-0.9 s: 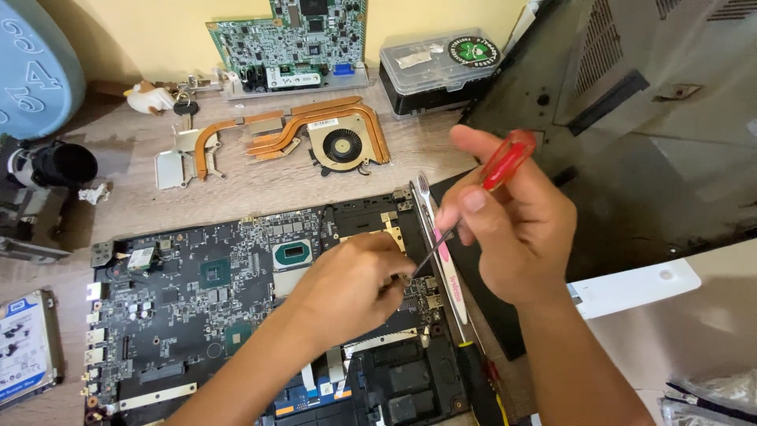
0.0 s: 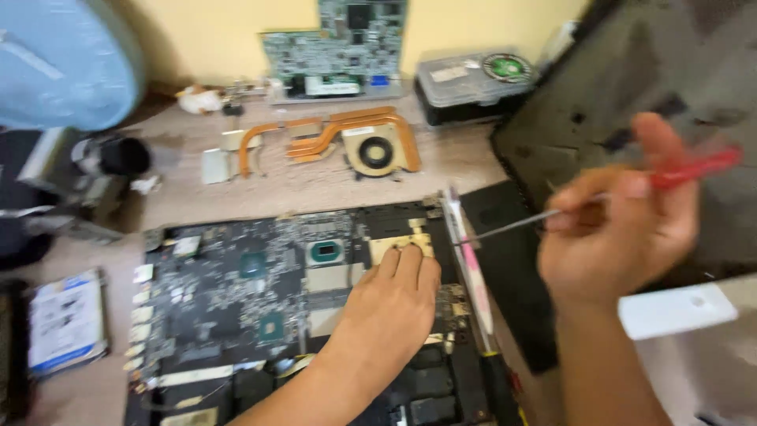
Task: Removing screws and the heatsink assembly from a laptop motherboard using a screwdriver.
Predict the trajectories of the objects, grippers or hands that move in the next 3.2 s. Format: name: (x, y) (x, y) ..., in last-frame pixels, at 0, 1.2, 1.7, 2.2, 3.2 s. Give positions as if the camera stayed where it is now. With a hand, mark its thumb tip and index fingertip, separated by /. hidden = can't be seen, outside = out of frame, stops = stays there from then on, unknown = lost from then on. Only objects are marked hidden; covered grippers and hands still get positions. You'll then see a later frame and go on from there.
red-handled screwdriver: (615, 194) (570, 215) (525, 274) (494, 245) (494, 245)
black laptop motherboard: (296, 296) (296, 296) (296, 296) (296, 296) (276, 309)
left hand: (415, 283)/(418, 286) (31, 302)/(35, 316) (165, 317)/(144, 285) (147, 309)/(139, 290) (116, 313)/(115, 289)
right hand: (634, 175)/(645, 123) (603, 189)/(608, 204) (508, 251)/(518, 226) (449, 310)/(438, 264) (434, 359)/(405, 300)

